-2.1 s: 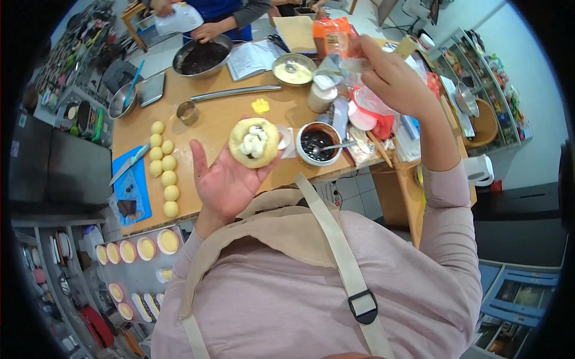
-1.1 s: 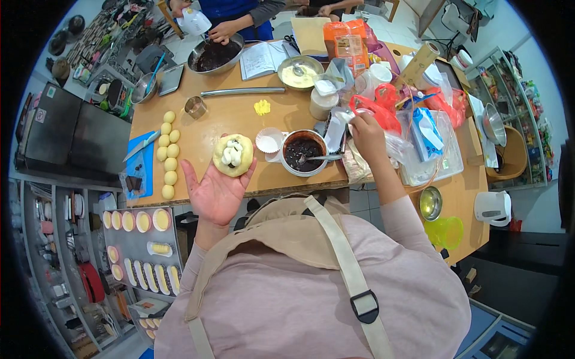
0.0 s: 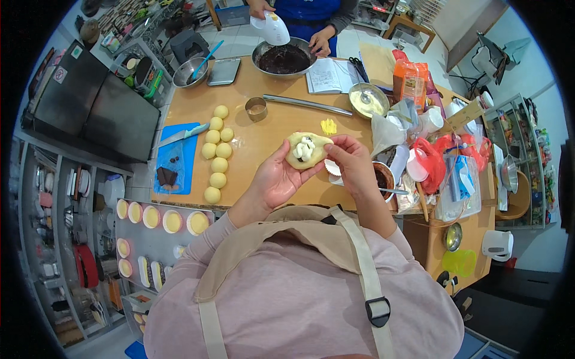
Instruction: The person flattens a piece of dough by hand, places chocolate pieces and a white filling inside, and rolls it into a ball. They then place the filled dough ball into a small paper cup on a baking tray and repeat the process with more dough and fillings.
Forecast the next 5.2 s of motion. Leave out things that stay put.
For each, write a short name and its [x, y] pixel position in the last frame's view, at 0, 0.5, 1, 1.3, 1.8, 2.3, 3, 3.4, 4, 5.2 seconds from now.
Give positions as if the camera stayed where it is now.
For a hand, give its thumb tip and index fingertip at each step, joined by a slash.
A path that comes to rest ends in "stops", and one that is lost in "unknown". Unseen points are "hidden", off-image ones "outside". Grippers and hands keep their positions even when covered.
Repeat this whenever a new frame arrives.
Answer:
filled dough ball: [305, 150] [277, 142] [272, 134] [273, 127] [261, 124] [255, 142] [262, 138] [256, 142] [285, 116] [253, 164]
left hand: [284, 139]/[305, 133] [245, 127]/[282, 131] [248, 113]/[289, 123] [265, 134]/[279, 122] [257, 128]/[263, 107] [247, 138]/[266, 117] [258, 117]/[280, 120] [262, 122]/[282, 135] [244, 108]/[270, 83] [237, 143]/[262, 137]
right hand: [327, 146]/[327, 142] [296, 139]/[296, 131] [275, 157]/[277, 129] [281, 144]/[282, 126] [269, 144]/[270, 120] [256, 143]/[274, 107] [271, 140]/[269, 114] [278, 108]/[274, 79] [286, 117]/[290, 105] [268, 171]/[251, 159]

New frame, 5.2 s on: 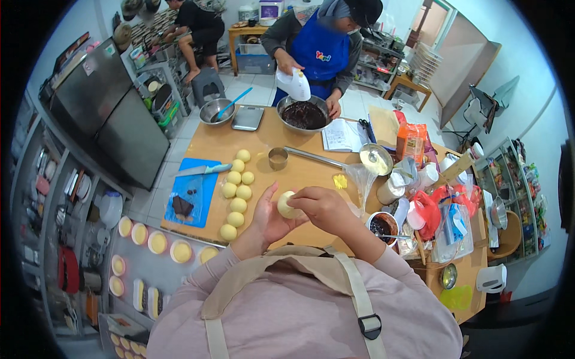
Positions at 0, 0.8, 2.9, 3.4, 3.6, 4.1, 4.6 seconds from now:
filled dough ball: [289, 205] [372, 244] [379, 263] [371, 263] stops
left hand: [275, 185]/[297, 183] [361, 226]/[373, 221] [368, 246]/[381, 242] [356, 247]/[373, 245] stops
right hand: [302, 211]/[291, 200] [384, 250]/[382, 243] [391, 267]/[393, 260] [385, 270]/[382, 264] [383, 266]/[384, 257] stops

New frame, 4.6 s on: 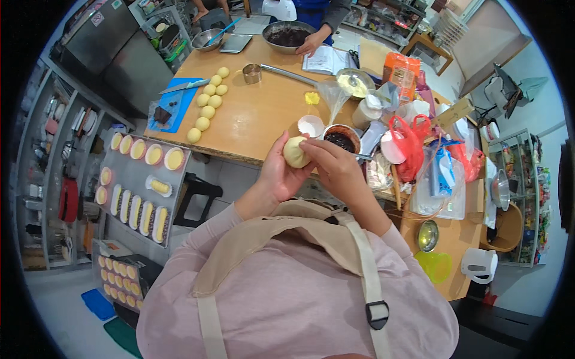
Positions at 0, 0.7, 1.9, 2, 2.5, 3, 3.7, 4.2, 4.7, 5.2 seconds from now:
filled dough ball: [296, 152] [300, 158] [254, 112] [248, 107] [231, 105] [226, 106] [229, 113] [226, 104] [221, 111] [214, 112]
left hand: [285, 134]/[308, 136] [288, 137]/[314, 141] [246, 100]/[263, 101] [241, 96]/[257, 96] [227, 94]/[241, 94] [223, 95]/[236, 94] [226, 95]/[244, 98] [221, 94]/[239, 93] [220, 103]/[235, 104] [210, 95]/[225, 94]
right hand: [312, 163]/[307, 151] [314, 165]/[308, 155] [264, 117]/[260, 109] [258, 110]/[254, 104] [237, 110]/[233, 103] [232, 112]/[229, 105] [237, 114]/[230, 107] [237, 108]/[233, 101] [228, 114]/[221, 109] [223, 112]/[218, 109]

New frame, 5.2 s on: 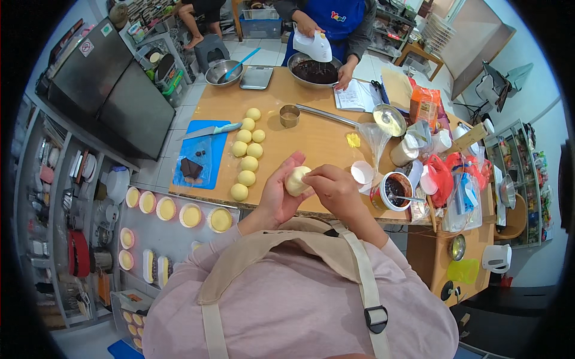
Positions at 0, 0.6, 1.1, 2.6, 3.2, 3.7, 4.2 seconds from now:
left hand: [287, 160]/[303, 158] [289, 163]/[306, 164] [288, 167]/[306, 171] [282, 162]/[299, 163] [286, 167]/[303, 166] [285, 165]/[300, 170] [285, 164]/[299, 164]
right hand: [312, 182]/[308, 180] [315, 182]/[311, 176] [309, 188]/[303, 180] [307, 192]/[301, 185] [308, 187]/[305, 179] [305, 192]/[299, 184] [304, 189]/[296, 182]

